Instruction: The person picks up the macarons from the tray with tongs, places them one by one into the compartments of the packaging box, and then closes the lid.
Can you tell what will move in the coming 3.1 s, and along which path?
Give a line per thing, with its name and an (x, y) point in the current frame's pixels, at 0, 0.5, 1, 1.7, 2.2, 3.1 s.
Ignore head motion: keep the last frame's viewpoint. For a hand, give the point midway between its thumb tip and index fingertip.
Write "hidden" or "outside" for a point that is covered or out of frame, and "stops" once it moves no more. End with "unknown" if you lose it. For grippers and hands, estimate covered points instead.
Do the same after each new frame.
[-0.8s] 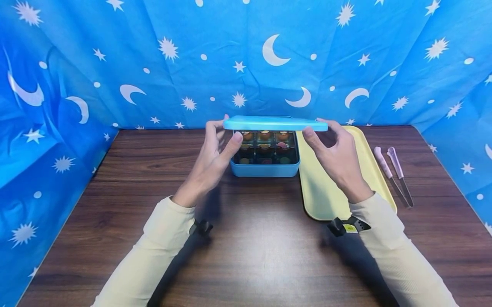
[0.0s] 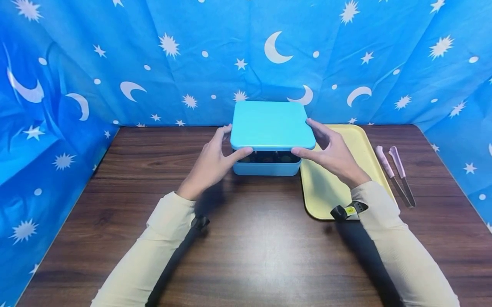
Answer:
light blue box lid: (272, 125) (269, 135) stops
left hand: (230, 136) (230, 144) (229, 148) (229, 149) (233, 139) (246, 127)
right hand: (289, 135) (282, 146) (279, 149) (278, 149) (277, 144) (264, 128)

